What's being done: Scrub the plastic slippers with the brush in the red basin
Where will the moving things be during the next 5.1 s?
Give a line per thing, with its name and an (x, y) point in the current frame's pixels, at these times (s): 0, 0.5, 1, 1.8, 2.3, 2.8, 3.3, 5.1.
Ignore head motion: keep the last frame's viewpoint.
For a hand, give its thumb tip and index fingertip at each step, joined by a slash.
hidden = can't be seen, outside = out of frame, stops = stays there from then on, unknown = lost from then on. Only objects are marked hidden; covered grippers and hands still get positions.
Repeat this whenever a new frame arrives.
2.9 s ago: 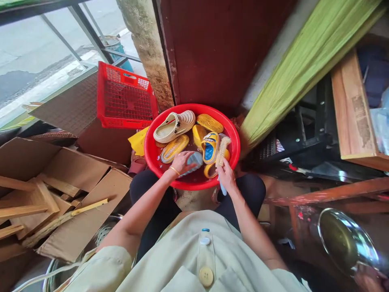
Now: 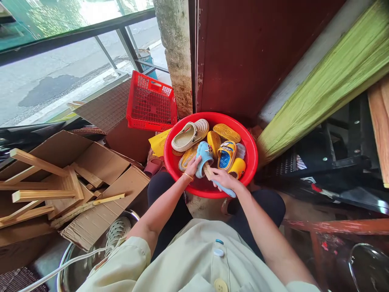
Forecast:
scrub brush with light blue handle: (218, 180) (212, 179) (228, 193) (233, 176) (241, 170) (237, 169) (212, 158) (226, 188)
light blue child's clog: (204, 158) (205, 159) (211, 155) (228, 139) (234, 150) (234, 156) stops
yellow and navy slipper with blue insole: (188, 157) (188, 157) (188, 157) (188, 157) (188, 157) (195, 155) (203, 150) (201, 159)
left hand: (202, 157)/(203, 155) (204, 158)/(204, 157) (211, 166)/(206, 153) (219, 152)/(210, 133) (230, 149)/(228, 154) (196, 167)/(191, 152) (202, 163)/(201, 152) (198, 156)/(200, 159)
right hand: (209, 178)/(205, 176) (205, 168)/(202, 167) (224, 196)/(220, 185) (230, 176)/(228, 165) (238, 173)/(241, 164) (236, 172)/(239, 163) (210, 166)/(209, 157) (221, 188)/(217, 178)

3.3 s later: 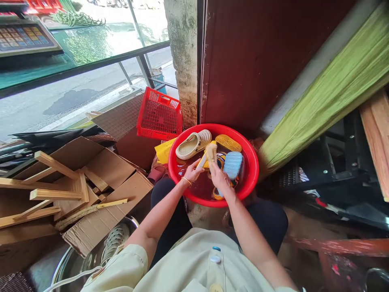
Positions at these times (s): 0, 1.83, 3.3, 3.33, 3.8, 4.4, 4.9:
scrub brush with light blue handle: (214, 166) (227, 196) (212, 184) (211, 184) (208, 181) (238, 165) (245, 173)
large beige clog: (193, 144) (193, 144) (204, 160) (204, 161) (204, 161) (209, 169) (221, 170)
yellow and navy slipper with blue insole: (205, 157) (203, 166) (188, 171) stops
left hand: (204, 170)/(203, 160) (200, 163)/(202, 166) (192, 162)/(204, 167) (191, 163)/(203, 167) (192, 162)/(205, 169) (196, 175)/(203, 175) (214, 195)/(210, 179)
right hand: (212, 174)/(211, 165) (222, 196)/(219, 186) (213, 189)/(210, 178) (211, 189)/(208, 178) (209, 186)/(206, 175) (234, 165)/(234, 160) (240, 173)/(240, 166)

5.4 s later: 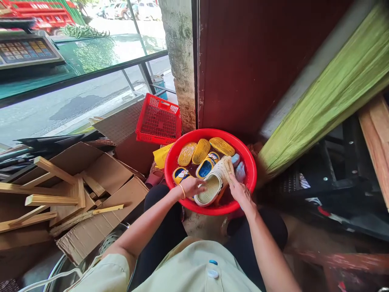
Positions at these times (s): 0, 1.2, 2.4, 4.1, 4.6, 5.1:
scrub brush with light blue handle: (233, 179) (226, 171) (222, 159) (238, 180) (231, 180) (232, 176)
yellow clog with teal insole: (201, 151) (204, 159) (201, 150) (199, 157) (198, 165) (196, 159)
left hand: (206, 188)/(206, 182) (204, 174)/(197, 152) (204, 158)/(205, 151) (187, 159)/(187, 156) (190, 170)/(191, 169) (193, 160)/(185, 149)
right hand: (231, 183)/(230, 175) (225, 180)/(224, 169) (227, 170)/(223, 159) (233, 177)/(232, 169) (225, 177)/(226, 168) (227, 173)/(228, 166)

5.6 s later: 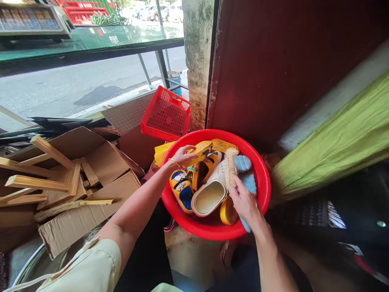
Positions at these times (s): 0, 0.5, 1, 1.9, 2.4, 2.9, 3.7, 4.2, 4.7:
scrub brush with light blue handle: (235, 188) (228, 172) (232, 176) (215, 204) (218, 195) (235, 203) (250, 192) (249, 189) (229, 189)
yellow clog with green cartoon charm: (198, 152) (200, 176) (205, 168) (205, 159) (211, 161) (197, 151) (188, 152) stops
yellow clog with teal insole: (224, 146) (224, 146) (224, 146) (224, 146) (224, 146) (224, 146) (224, 144) (233, 134) (213, 170)
left hand: (198, 156)/(197, 150) (200, 169)/(203, 167) (198, 160)/(210, 169) (202, 158)/(204, 158) (209, 166)/(208, 164) (200, 160)/(195, 151) (226, 154)/(231, 143) (222, 141)/(224, 134) (198, 156)/(199, 160)
right hand: (231, 188)/(230, 175) (225, 183)/(224, 169) (228, 180)/(229, 168) (211, 196)/(207, 183) (210, 182)/(208, 174) (229, 198)/(226, 186) (246, 184)/(244, 177) (244, 184)/(242, 176) (223, 191)/(220, 179)

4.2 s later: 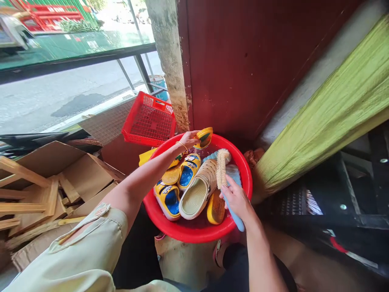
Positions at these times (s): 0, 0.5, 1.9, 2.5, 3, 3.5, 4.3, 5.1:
scrub brush with light blue handle: (227, 189) (208, 191) (200, 182) (213, 171) (194, 198) (189, 213) (213, 185) (186, 216)
yellow clog with teal insole: (204, 138) (181, 170) (180, 163) (179, 155) (181, 158) (187, 162) (187, 160) (185, 158)
left hand: (201, 143)/(203, 136) (175, 161)/(178, 165) (175, 169)/(178, 163) (169, 167)/(172, 160) (181, 172)/(181, 161) (177, 162)/(183, 162) (166, 160)/(179, 160) (176, 164)/(179, 162)
right hand: (222, 185)/(222, 176) (202, 194)/(200, 182) (195, 196)/(195, 179) (211, 181)/(214, 168) (189, 190)/(190, 182) (180, 209)/(177, 198) (208, 189)/(210, 175) (183, 210)/(178, 199)

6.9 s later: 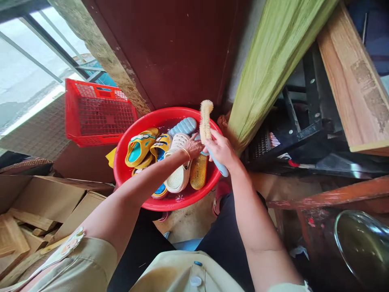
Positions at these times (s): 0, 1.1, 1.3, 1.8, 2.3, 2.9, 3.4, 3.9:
scrub brush with light blue handle: (210, 140) (185, 130) (181, 129) (173, 149) (167, 176) (178, 174) (181, 172) (182, 175)
light blue child's clog: (201, 144) (139, 125) (134, 122) (151, 142) (137, 142) (155, 146) (164, 146) (144, 130)
left hand: (200, 149)/(205, 148) (132, 133)/(136, 130) (120, 132)/(127, 130) (139, 136)/(147, 137) (126, 133)/(142, 137) (151, 140)/(155, 135) (163, 145)/(164, 137) (149, 144)/(132, 125)

